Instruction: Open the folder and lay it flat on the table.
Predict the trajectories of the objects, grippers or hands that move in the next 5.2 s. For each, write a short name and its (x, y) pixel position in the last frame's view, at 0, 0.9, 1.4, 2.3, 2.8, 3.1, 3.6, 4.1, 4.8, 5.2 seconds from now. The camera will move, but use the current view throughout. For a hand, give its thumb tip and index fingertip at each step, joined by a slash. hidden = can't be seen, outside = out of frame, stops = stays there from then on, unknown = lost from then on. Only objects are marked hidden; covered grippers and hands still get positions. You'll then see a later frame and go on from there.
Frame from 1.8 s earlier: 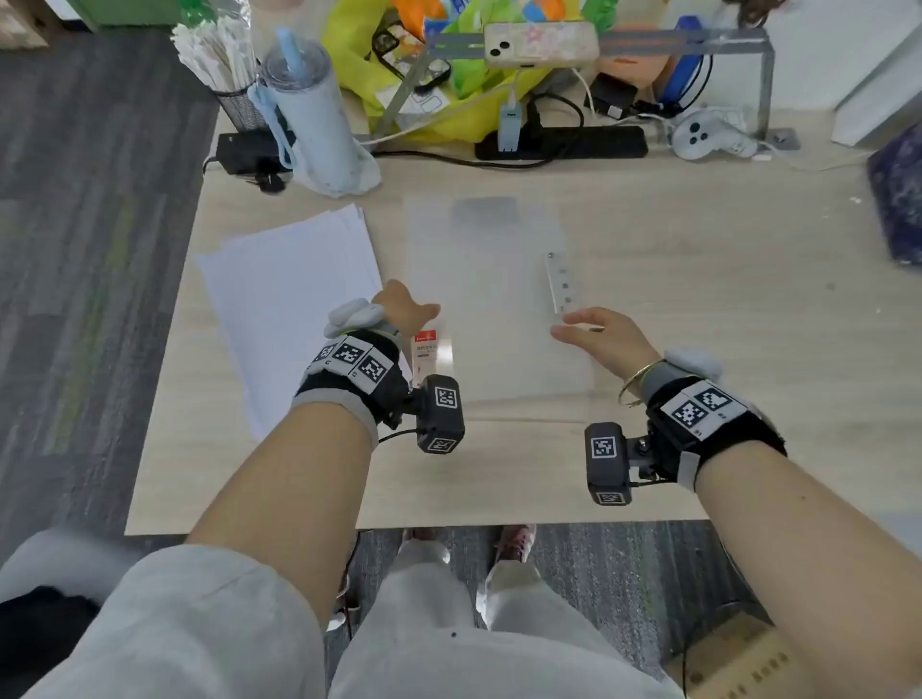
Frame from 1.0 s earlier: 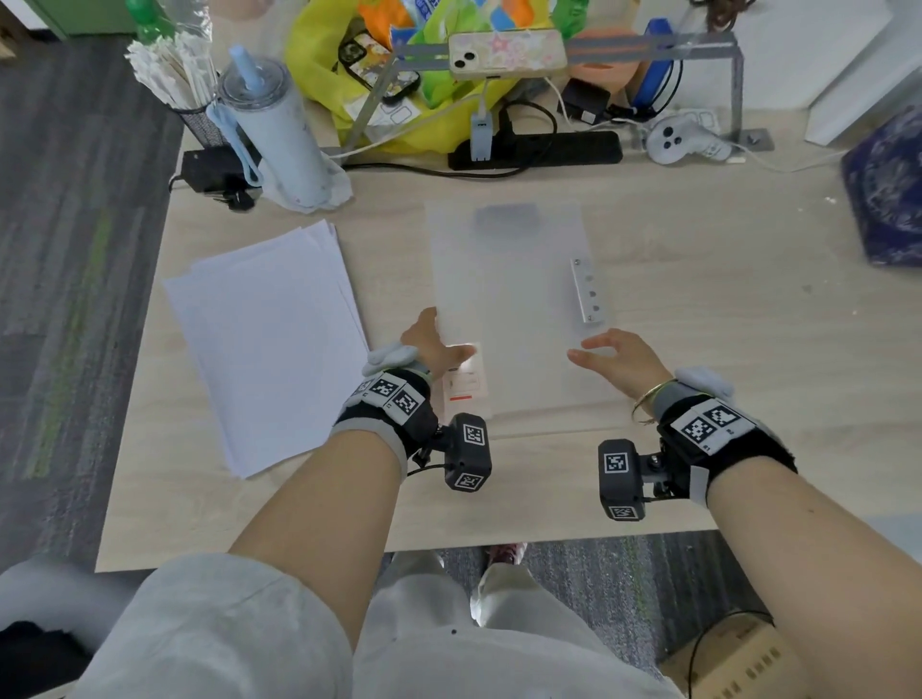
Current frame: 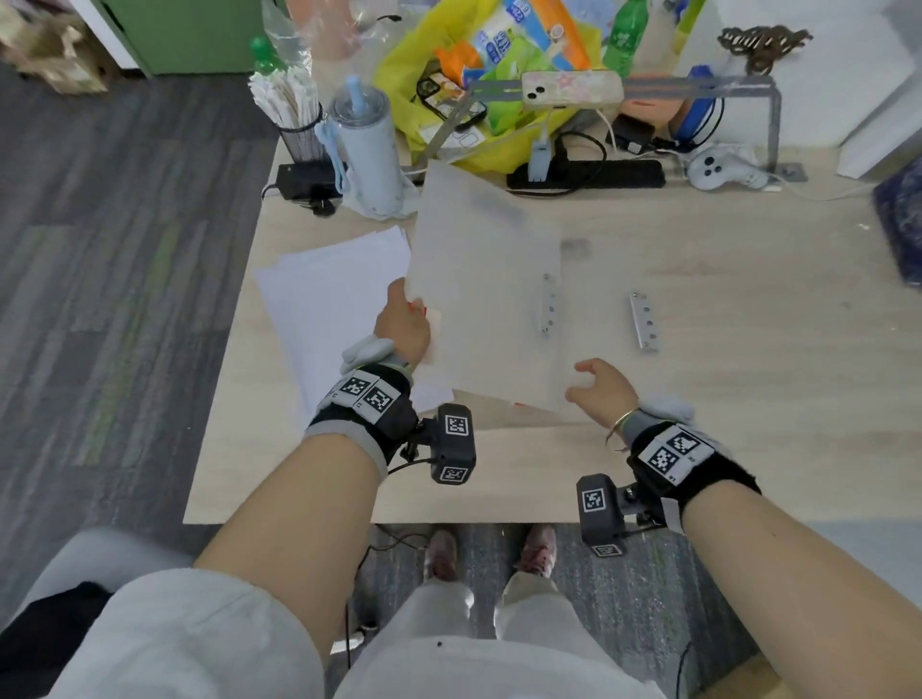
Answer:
translucent clip folder: (487, 291) (424, 268) (494, 254) (599, 268) (600, 272) (606, 267) (669, 259) (729, 301) (750, 315) (748, 311)
translucent clip folder: (591, 320) (583, 326) (649, 319) (772, 281) (763, 273) (765, 271) stops
left hand: (413, 299)/(408, 286) (357, 286)/(351, 268) (416, 269)/(410, 254) (527, 282)/(506, 268) (528, 284)/(508, 272) (534, 277)/(513, 262) (585, 268)/(566, 260) (653, 318)/(626, 315) (688, 358)/(661, 362) (708, 390)/(667, 397)
right hand: (568, 393)/(577, 367) (501, 408)/(540, 355) (575, 390)/(609, 344) (707, 344)/(744, 312) (690, 333)/(731, 306) (686, 314)/(729, 310) (710, 322)/(736, 315) (764, 358)/(814, 345) (803, 365)/(831, 340) (802, 359)/(838, 343)

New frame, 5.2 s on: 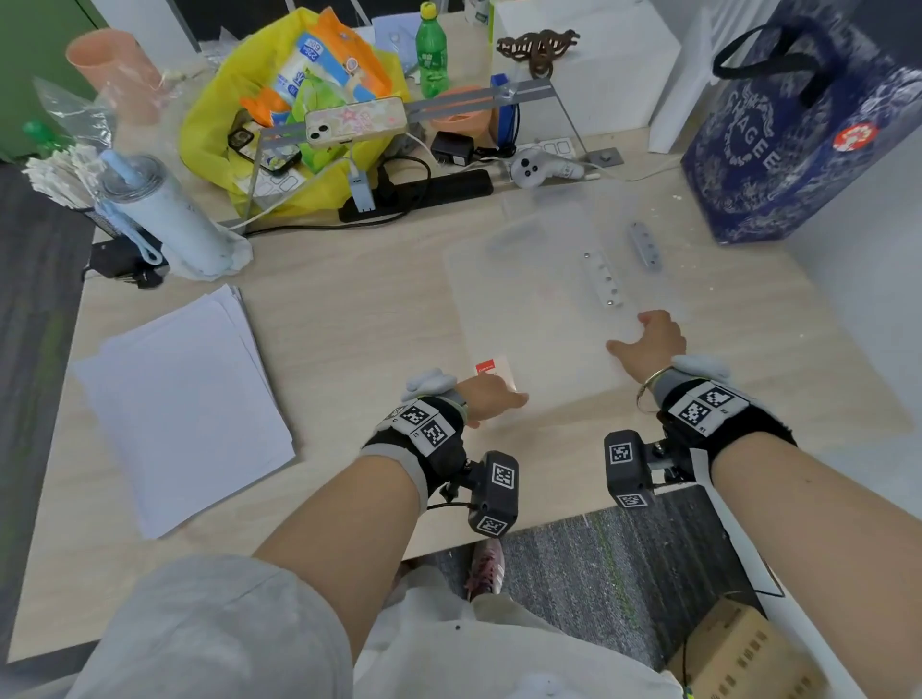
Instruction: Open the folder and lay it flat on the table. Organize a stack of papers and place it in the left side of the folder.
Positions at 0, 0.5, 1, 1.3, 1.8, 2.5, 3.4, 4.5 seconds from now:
translucent clip folder: (540, 310) (515, 288) (435, 307) (384, 312) (421, 334) (450, 338) (409, 339) (384, 357)
left hand: (525, 393)/(501, 404) (504, 390)/(499, 384) (415, 297)/(430, 302) (347, 284)/(340, 278) (320, 354)/(313, 328) (286, 387)/(288, 365) (225, 410)/(234, 394) (282, 424)/(265, 417)
right hand: (610, 342)/(642, 319) (594, 290)/(602, 285) (473, 279)/(448, 296) (384, 316)/(375, 332) (402, 374)/(403, 362) (449, 404)/(461, 360) (405, 411)/(419, 343) (392, 439)/(408, 374)

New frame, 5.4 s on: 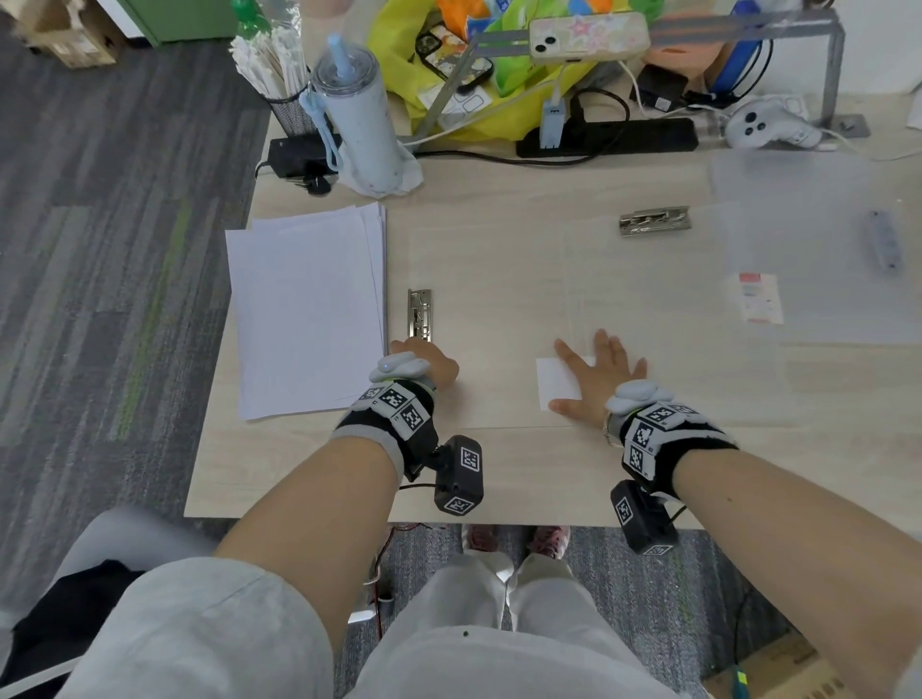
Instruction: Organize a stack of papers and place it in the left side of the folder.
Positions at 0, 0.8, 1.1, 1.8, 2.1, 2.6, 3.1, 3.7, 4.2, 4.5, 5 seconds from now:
right hand: (548, 404)/(560, 340) (549, 403)/(559, 341) (548, 404)/(559, 341) (552, 423)/(562, 355) (550, 414)/(573, 348) (599, 330)/(624, 282) (613, 283)/(633, 226) (607, 293)/(628, 246) (606, 293)/(630, 244) (606, 291)/(629, 247) (605, 289)/(629, 228)

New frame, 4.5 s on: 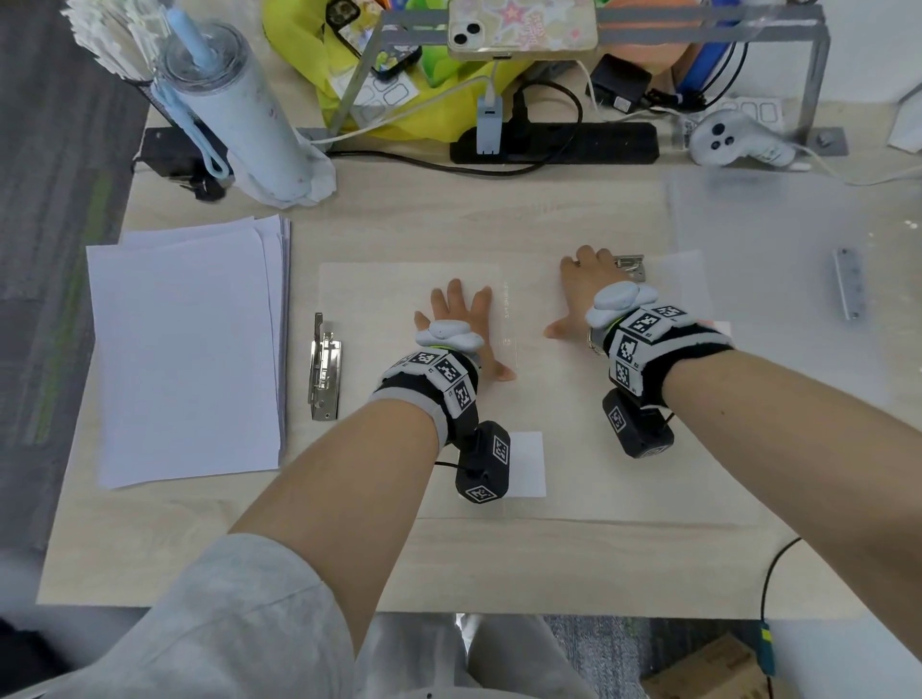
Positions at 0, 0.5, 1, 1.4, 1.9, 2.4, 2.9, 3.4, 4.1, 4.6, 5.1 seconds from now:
left hand: (514, 370)/(485, 290) (517, 372)/(485, 290) (514, 376)/(485, 294) (509, 372)/(460, 300) (388, 388)/(348, 331) (358, 422)/(309, 389) (256, 380)/(231, 366) (166, 402)/(79, 372) (179, 411)/(117, 393) (121, 414)/(121, 411) (150, 408)/(141, 391)
right hand: (543, 333)/(573, 280) (542, 331)/(573, 258) (586, 299)/(630, 227) (632, 303)/(683, 245) (519, 387)/(547, 326) (461, 487)/(471, 406) (398, 412)/(435, 350) (254, 415)/(289, 382) (250, 390)/(274, 358) (249, 402)/(256, 352) (271, 388)/(280, 362)

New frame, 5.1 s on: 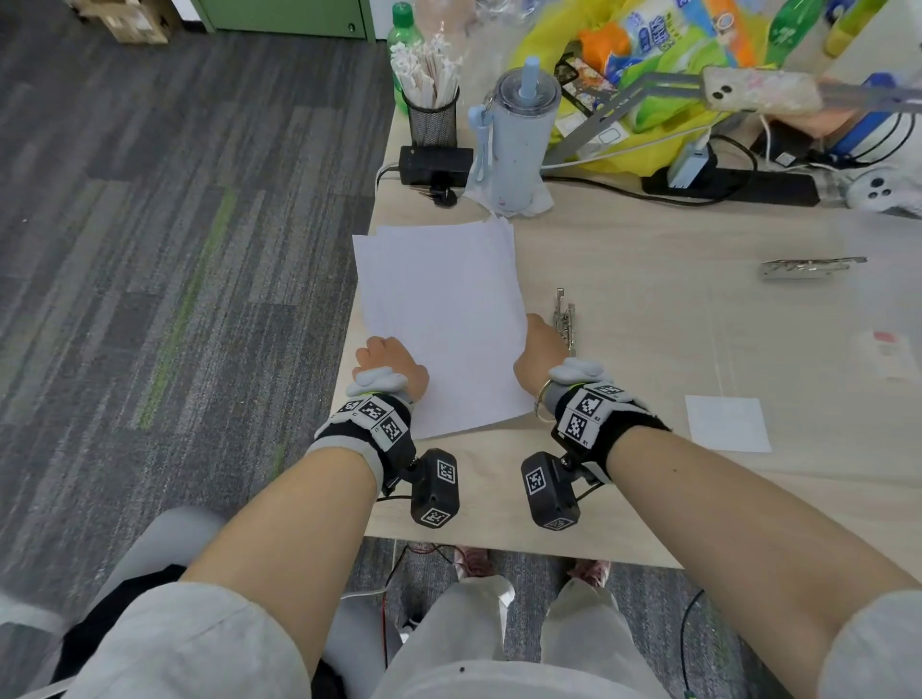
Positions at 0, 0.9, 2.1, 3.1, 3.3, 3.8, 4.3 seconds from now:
stack of white paper: (447, 326) (442, 330) (559, 325) (781, 317) (776, 339) (770, 340) (777, 344)
left hand: (410, 365)/(393, 352) (424, 363)/(417, 363) (502, 338)/(458, 344) (687, 327)/(672, 318) (698, 318)/(675, 302) (700, 319)/(680, 296) (705, 317)/(694, 317)
right hand: (526, 354)/(524, 336) (503, 366)/(517, 323) (643, 347)/(627, 333) (898, 393)/(888, 375) (886, 385)/(878, 353) (826, 385)/(826, 370) (846, 391)/(839, 381)

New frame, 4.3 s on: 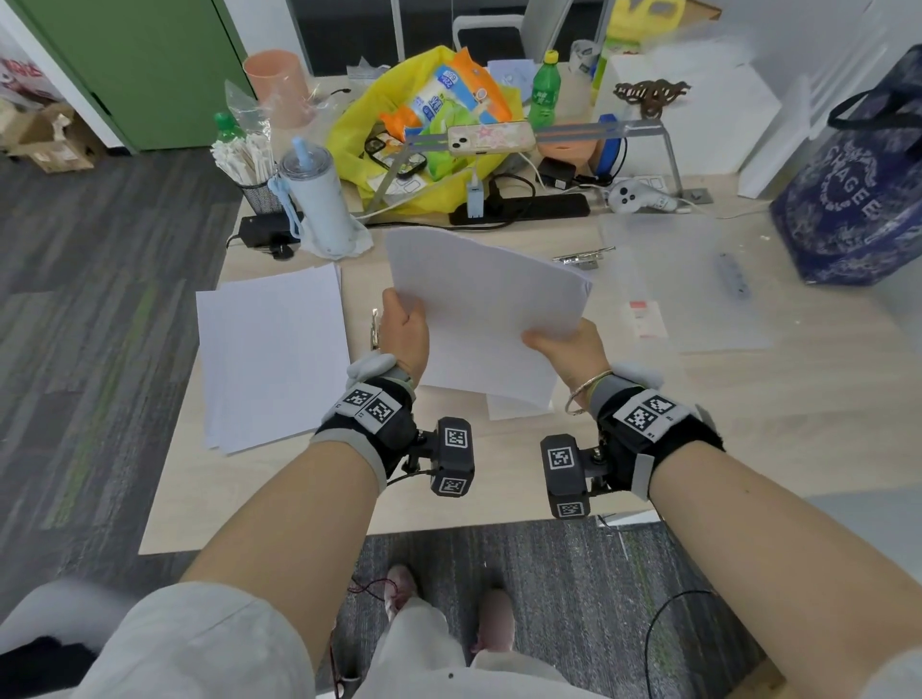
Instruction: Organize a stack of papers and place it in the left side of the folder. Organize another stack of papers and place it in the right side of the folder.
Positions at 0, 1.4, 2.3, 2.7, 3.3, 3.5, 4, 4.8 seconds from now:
stack of white paper: (487, 314) (490, 329) (461, 350) (449, 357) stops
left hand: (414, 300)/(411, 302) (417, 329)/(418, 332) (362, 329)/(373, 321) (371, 317)/(380, 320) (365, 318)/(368, 332) (364, 335)/(368, 341) (380, 364)/(368, 379) (386, 373)/(371, 377)
right hand: (527, 338)/(533, 333) (536, 346)/(536, 338) (501, 347)/(503, 351) (488, 350)/(490, 354) (484, 348)/(483, 349) (485, 347)/(485, 349) stops

